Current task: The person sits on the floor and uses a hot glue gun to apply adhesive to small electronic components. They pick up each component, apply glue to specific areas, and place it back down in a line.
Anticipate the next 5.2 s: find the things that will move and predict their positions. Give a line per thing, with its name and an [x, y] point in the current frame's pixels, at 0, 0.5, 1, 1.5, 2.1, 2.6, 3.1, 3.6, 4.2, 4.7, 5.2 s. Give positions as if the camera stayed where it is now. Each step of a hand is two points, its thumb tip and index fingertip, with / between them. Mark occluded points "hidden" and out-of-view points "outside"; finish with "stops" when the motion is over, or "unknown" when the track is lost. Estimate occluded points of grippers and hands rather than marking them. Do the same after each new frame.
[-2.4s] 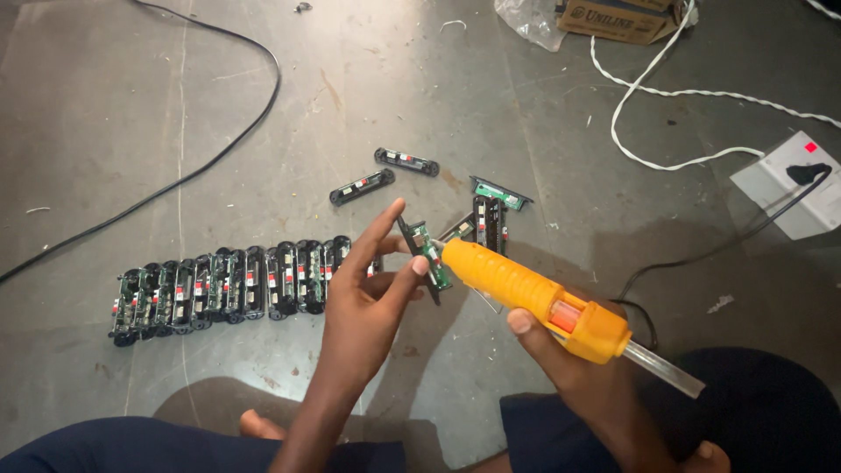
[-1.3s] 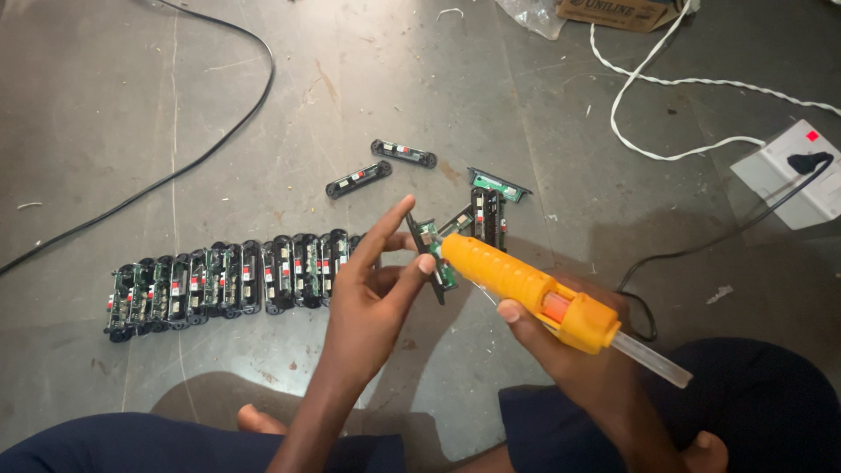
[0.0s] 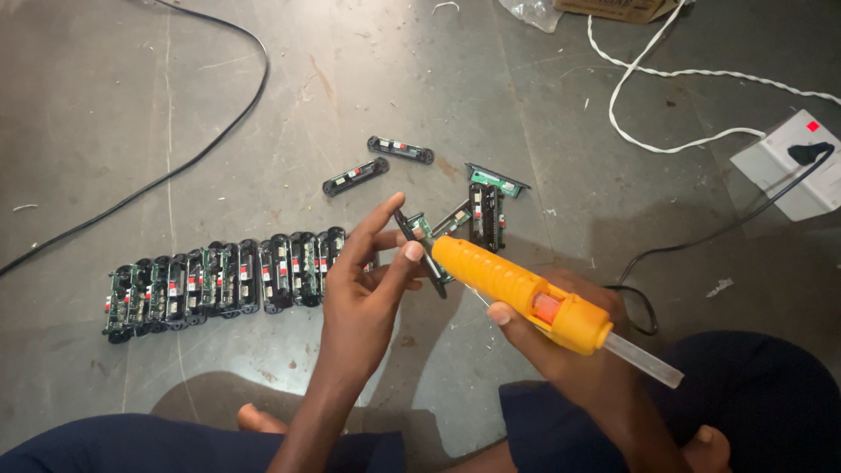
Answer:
yellow hot glue gun: [523, 293] [520, 298] [531, 293] [531, 293] [529, 295] [531, 292] [530, 286] [542, 270] [523, 285] [516, 288] [510, 291]
black panel with green circuit board: [423, 252] [425, 251] [431, 256] [425, 253] [425, 254] [425, 255] [422, 254] [396, 240] [396, 237] [402, 233] [409, 235]
left hand: [415, 249]/[398, 198] [414, 246]/[401, 202] [424, 254]/[406, 204] [426, 259]/[413, 209] [429, 261]/[420, 210] [429, 258]/[420, 210] [412, 250]/[404, 210] [380, 235]/[372, 205] [378, 232]/[374, 219] [391, 238]/[385, 221] [403, 245]/[393, 224]
right hand: [496, 313]/[513, 295] [491, 317]/[522, 317] [499, 309]/[516, 292] [500, 310]/[518, 292] [497, 313]/[518, 297] [503, 310]/[518, 295] [502, 304]/[525, 291] [514, 294]/[541, 295] [498, 306]/[512, 292] [491, 308]/[510, 292] [485, 309]/[509, 298]

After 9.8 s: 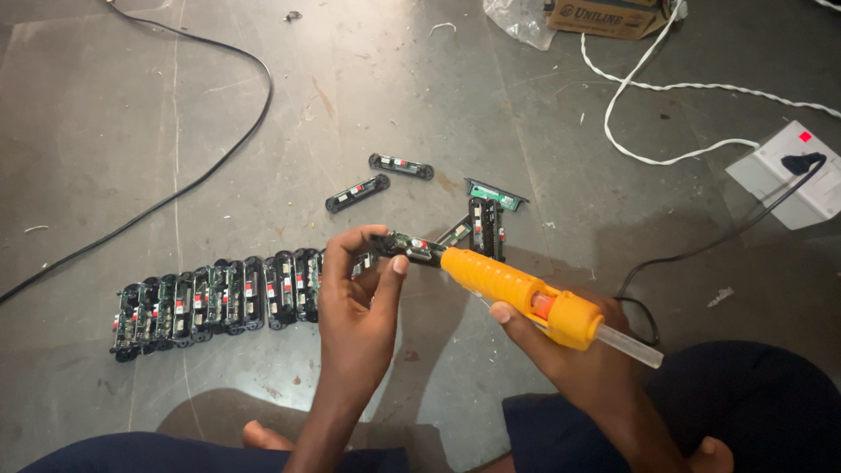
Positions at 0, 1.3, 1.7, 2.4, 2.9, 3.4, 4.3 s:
yellow hot glue gun: [523, 297] [536, 285] [614, 250] [521, 305] [516, 310] stops
black panel with green circuit board: [409, 247] [384, 240] [369, 235] [405, 244] [415, 251] [416, 251] [409, 245]
left hand: [401, 264]/[383, 232] [365, 249]/[352, 227] [351, 242]/[339, 220] [395, 260]/[372, 226] [418, 271]/[396, 233] [420, 272]/[398, 236] [397, 262]/[374, 229]
right hand: [495, 315]/[515, 304] [507, 304]/[524, 304] [634, 247]/[581, 254] [495, 328]/[510, 307] [490, 331]/[511, 324] stops

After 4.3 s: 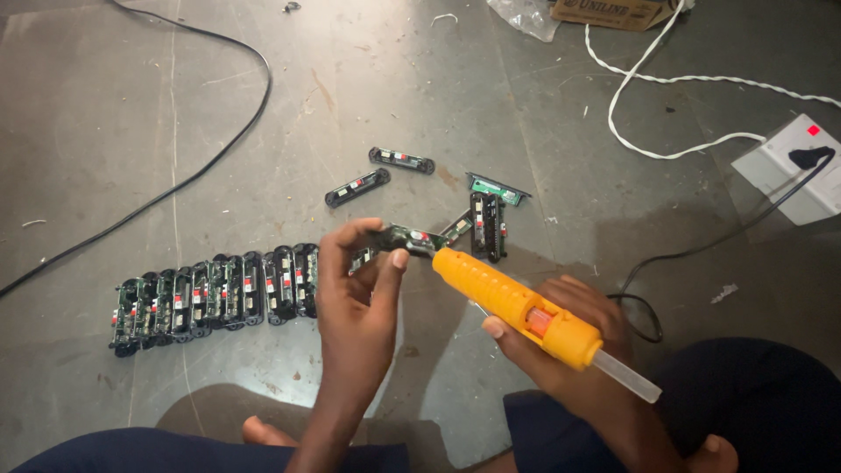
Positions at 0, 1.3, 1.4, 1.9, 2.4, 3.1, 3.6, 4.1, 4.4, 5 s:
yellow hot glue gun: [519, 306] [618, 234] [613, 230] [612, 235] [601, 240] [589, 237] [597, 232] [585, 242] [582, 243] [569, 253]
black panel with green circuit board: [411, 242] [233, 211] [162, 216] [69, 292] [91, 337] [110, 324] stops
black panel with green circuit board: [357, 187] [357, 187] [357, 187] [357, 187] [357, 187] [357, 187] [356, 174] [374, 243] [403, 257] [406, 253]
left hand: [400, 259]/[376, 224] [215, 226]/[193, 209] [148, 237]/[126, 222] [63, 304]/[40, 295] [89, 323]/[90, 326] [200, 237]/[213, 203] [351, 183]/[345, 171] [372, 239]/[348, 193] [390, 243]/[384, 220] [381, 236]/[381, 220]
right hand: [492, 328]/[517, 318] [636, 223]/[597, 227] [629, 221]/[594, 221] [624, 224]/[591, 221] [611, 226]/[576, 228] [597, 225]/[563, 233] [600, 222]/[566, 240] [583, 236]/[558, 247] [582, 251]/[555, 262] [558, 260]/[540, 260]

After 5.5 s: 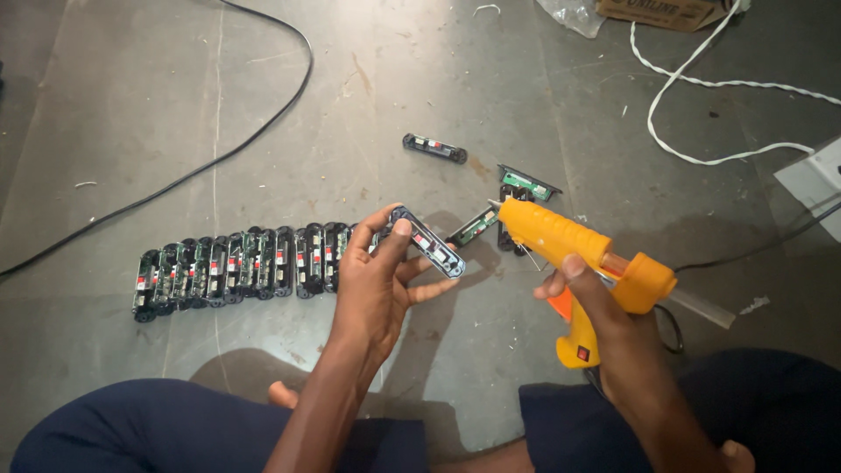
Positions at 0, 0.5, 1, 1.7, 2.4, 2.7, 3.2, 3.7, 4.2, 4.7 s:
yellow hot glue gun: [585, 256] [581, 258] [576, 263] [565, 282] [557, 289] [552, 289] [546, 292] [551, 291] [545, 297] [572, 283]
black panel with green circuit board: [427, 242] [426, 242] [422, 238] [437, 231] [455, 237] [456, 235] [457, 235] [461, 233] stops
left hand: [403, 224]/[402, 208] [405, 226]/[403, 208] [396, 220]/[399, 202] [427, 234]/[413, 189] [450, 250]/[438, 205] [454, 253]/[441, 208] [460, 259]/[440, 215] [459, 257]/[439, 220] [448, 254]/[426, 215] [449, 253]/[425, 215]
right hand: [573, 265]/[558, 266] [569, 266]/[554, 266] [564, 276]/[547, 285] [547, 304]/[536, 303] [531, 309]/[539, 294] [524, 310]/[534, 297] [521, 312]/[540, 307] [525, 314]/[542, 302] [520, 317]/[536, 307] [564, 297]/[553, 316]

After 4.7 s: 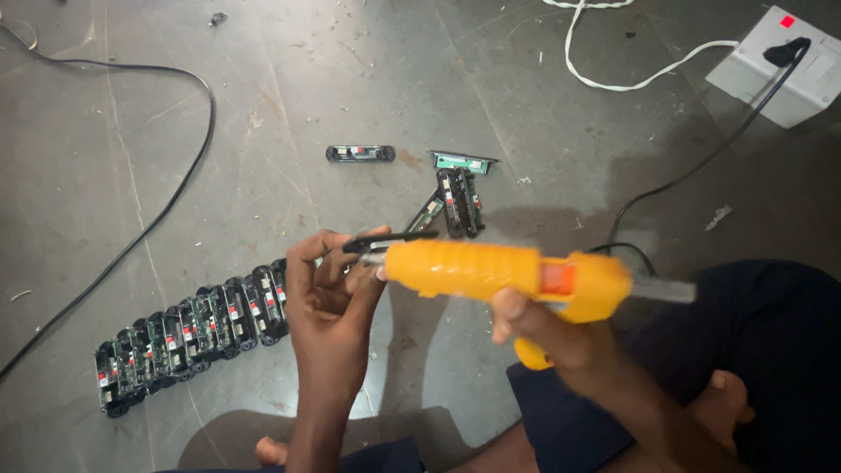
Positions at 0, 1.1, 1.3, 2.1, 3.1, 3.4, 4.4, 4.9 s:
yellow hot glue gun: [506, 276] [514, 259] [510, 262] [502, 269] [505, 275] [502, 277] [540, 237] [552, 206]
black panel with green circuit board: [389, 243] [360, 235] [363, 238] [366, 243] [359, 240] [357, 239] [331, 228] [398, 255]
left hand: [382, 271]/[346, 238] [349, 262]/[305, 235] [354, 261]/[309, 232] [357, 265]/[315, 234] [350, 261]/[308, 234] [349, 261]/[305, 235] [324, 255]/[283, 238] [376, 273]/[353, 240]
right hand: [497, 296]/[497, 313] [497, 289]/[499, 268] [492, 293]/[497, 273] [481, 297]/[496, 279] [486, 305]/[501, 287] [482, 306]/[503, 285] [519, 271]/[536, 263] [508, 248]/[514, 236]

